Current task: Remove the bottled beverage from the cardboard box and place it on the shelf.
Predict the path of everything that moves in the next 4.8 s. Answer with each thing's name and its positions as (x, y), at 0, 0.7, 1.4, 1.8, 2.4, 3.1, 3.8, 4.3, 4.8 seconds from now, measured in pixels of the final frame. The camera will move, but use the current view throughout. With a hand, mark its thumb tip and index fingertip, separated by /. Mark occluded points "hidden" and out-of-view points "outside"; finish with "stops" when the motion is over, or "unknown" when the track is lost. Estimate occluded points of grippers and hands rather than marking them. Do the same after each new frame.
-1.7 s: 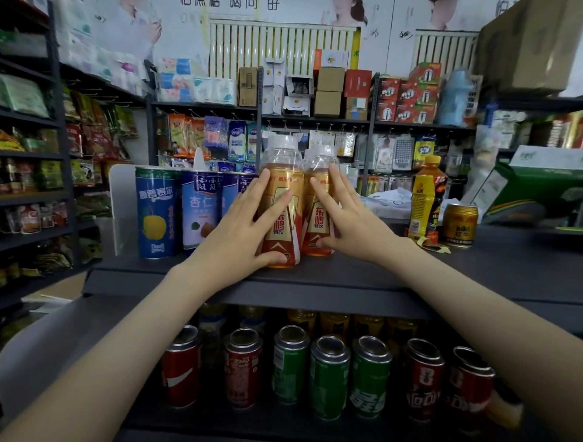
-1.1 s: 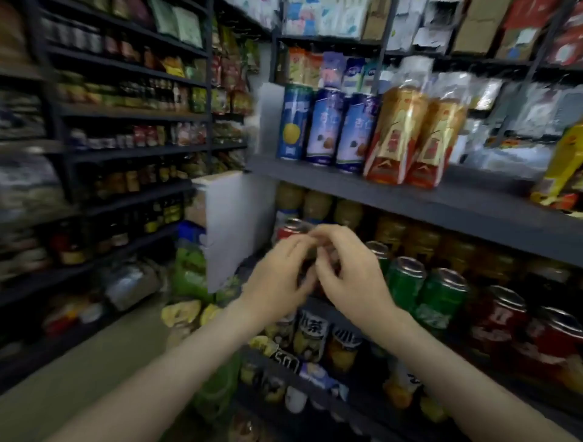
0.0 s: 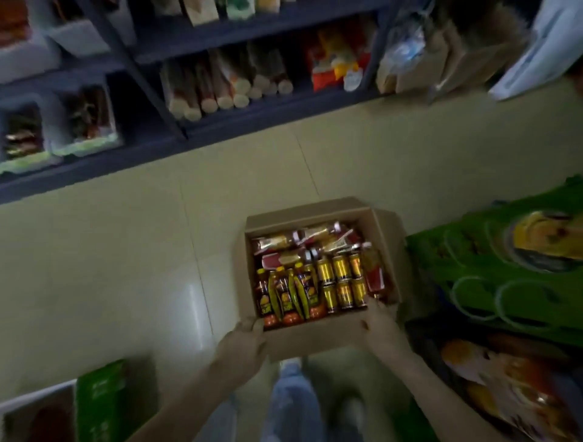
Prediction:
gold and red drink bottle with white cap: (373, 271) (371, 263) (326, 260) (258, 270) (255, 267) (264, 273) (413, 239) hidden hidden
gold and red drink bottle with white cap: (275, 242) (275, 242) (275, 242) (275, 242) (273, 241) (305, 259) (488, 356) hidden hidden
left hand: (266, 337)/(266, 315) (303, 314)/(298, 295) (311, 264)/(306, 264) (271, 273)/(251, 268) (266, 272)/(242, 267) (277, 283)/(250, 271) (461, 314)/(403, 208) unknown
right hand: (363, 325)/(362, 297) (358, 294)/(371, 270) (322, 280)/(327, 266) (287, 271)/(288, 255) (282, 246)/(274, 231) (310, 274)/(318, 251) outside/(558, 358) unknown

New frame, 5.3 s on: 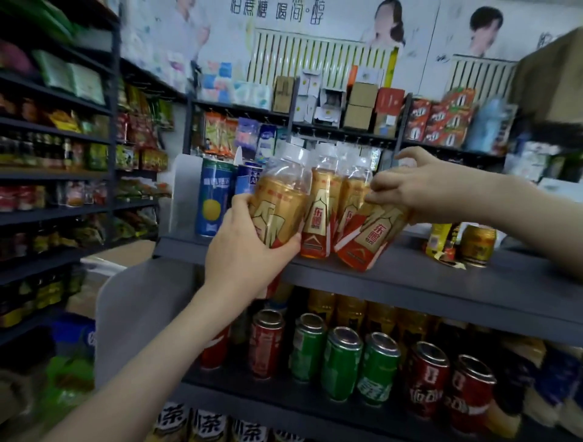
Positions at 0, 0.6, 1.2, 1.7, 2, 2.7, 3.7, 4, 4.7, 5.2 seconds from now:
gold and red drink bottle with white cap: (276, 211) (303, 206) (324, 211) (447, 196) (453, 213) (396, 211) (383, 207) (386, 208) hidden hidden
gold and red drink bottle with white cap: (375, 228) (365, 214) (355, 212) stops
left hand: (302, 232)/(259, 193) (324, 227)/(279, 188) (338, 225)/(298, 195) (430, 227)/(389, 177) (415, 229)/(403, 181) (360, 233)/(371, 191) (359, 236)/(373, 195) (358, 237)/(368, 202) outside unknown
right hand: (401, 219)/(358, 195) (370, 220)/(395, 148) (350, 235)/(352, 222) (402, 219)/(398, 198) (428, 209)/(424, 212) (379, 239)/(387, 182) (379, 238)/(378, 187) (402, 257)/(409, 209) outside outside

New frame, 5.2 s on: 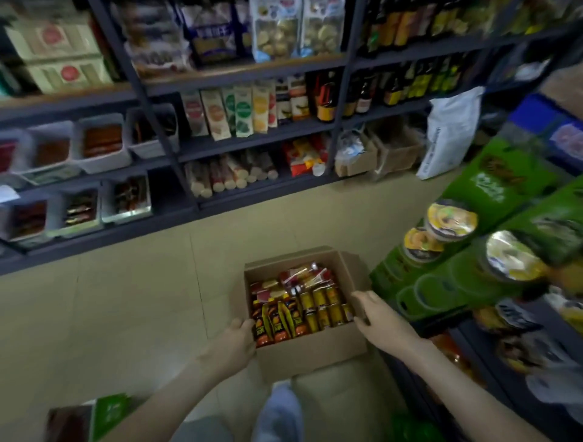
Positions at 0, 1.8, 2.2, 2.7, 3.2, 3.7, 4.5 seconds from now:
gold and red drink bottle with white cap: (271, 295) (276, 291) (273, 287) (265, 254) (356, 223) hidden hidden
gold and red drink bottle with white cap: (297, 273) (299, 271) (300, 274) (305, 263) (420, 256) hidden hidden
left hand: (256, 341)/(254, 323) (275, 300)/(283, 281) (273, 298)/(279, 277) (269, 267)/(260, 243) (374, 230)/(370, 194) unknown
right hand: (353, 314)/(348, 288) (301, 282)/(299, 266) (300, 286)/(301, 271) (312, 276)/(315, 258) (429, 297)/(454, 257) unknown

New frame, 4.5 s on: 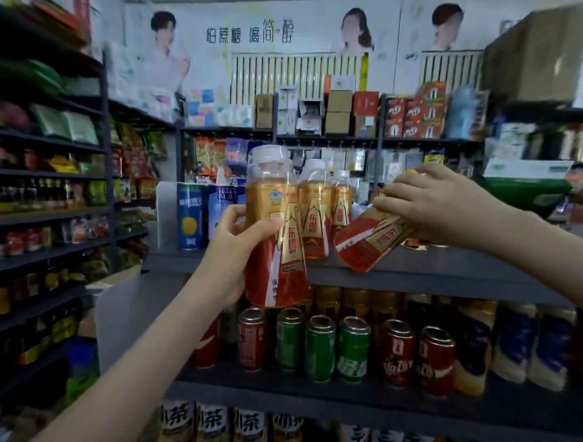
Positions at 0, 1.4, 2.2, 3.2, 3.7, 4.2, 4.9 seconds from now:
gold and red drink bottle with white cap: (274, 230) (273, 203) (326, 211) (350, 211) (348, 213) (348, 213) hidden
gold and red drink bottle with white cap: (381, 232) (345, 210) (356, 213) hidden hidden hidden hidden
left hand: (289, 226)/(267, 213) (272, 199)/(265, 189) (332, 210)/(320, 192) (325, 245)/(327, 200) (320, 245)/(326, 206) (281, 326)/(281, 297) outside
right hand: (416, 235)/(384, 204) (339, 220)/(341, 217) (341, 198)/(329, 188) (340, 220)/(345, 203) (352, 238)/(367, 190) (292, 312)/(287, 279) outside

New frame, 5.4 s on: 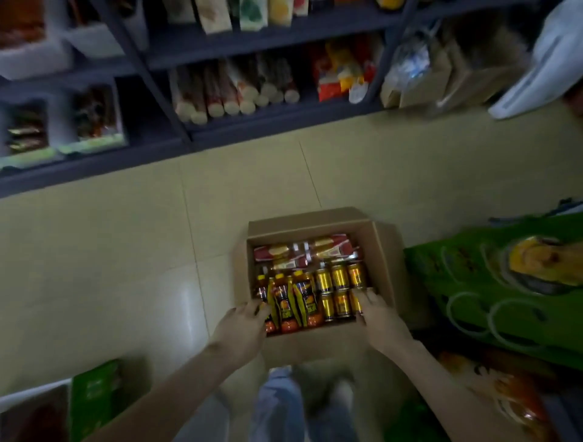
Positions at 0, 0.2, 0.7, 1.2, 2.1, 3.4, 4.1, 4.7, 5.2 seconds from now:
gold and red drink bottle with white cap: (332, 252) (332, 252) (329, 250) (304, 256) (247, 275) hidden hidden hidden hidden
left hand: (264, 325)/(272, 302) (283, 306)/(286, 287) (295, 287)/(290, 272) (295, 261)/(290, 256) (253, 267)/(242, 265) unknown
right hand: (358, 313)/(352, 284) (353, 293)/(349, 273) (337, 261)/(328, 241) (309, 271)/(312, 249) (303, 270)/(287, 253) unknown

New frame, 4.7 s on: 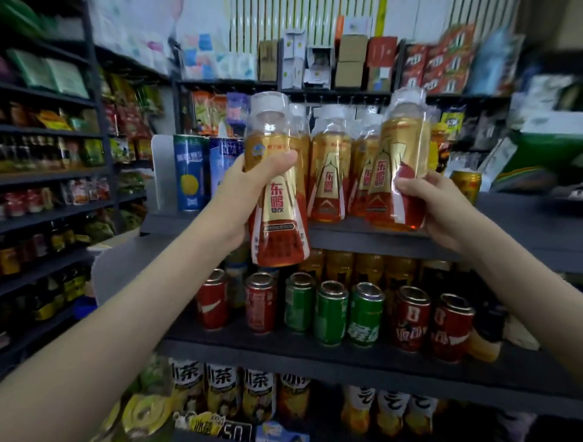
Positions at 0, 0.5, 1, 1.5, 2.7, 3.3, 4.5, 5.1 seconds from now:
gold and red drink bottle with white cap: (275, 182) (273, 155) (290, 160) (302, 169) (341, 161) (445, 153) (390, 169) (399, 170)
gold and red drink bottle with white cap: (401, 162) (394, 169) (385, 171) (389, 171) (376, 168) stops
left hand: (295, 157)/(292, 158) (290, 131)/(288, 129) (314, 136)/(303, 132) (322, 143)/(315, 139) (371, 141)/(359, 134) (402, 188)/(403, 138) (387, 201)/(391, 153) (392, 219)/(391, 189)
right hand: (391, 183)/(392, 175) (395, 199)/(382, 176) (377, 189)/(386, 159) (393, 177)/(380, 172) (377, 162)/(396, 115) (438, 179)/(431, 165) (383, 188)/(393, 171) (438, 212)/(437, 191)

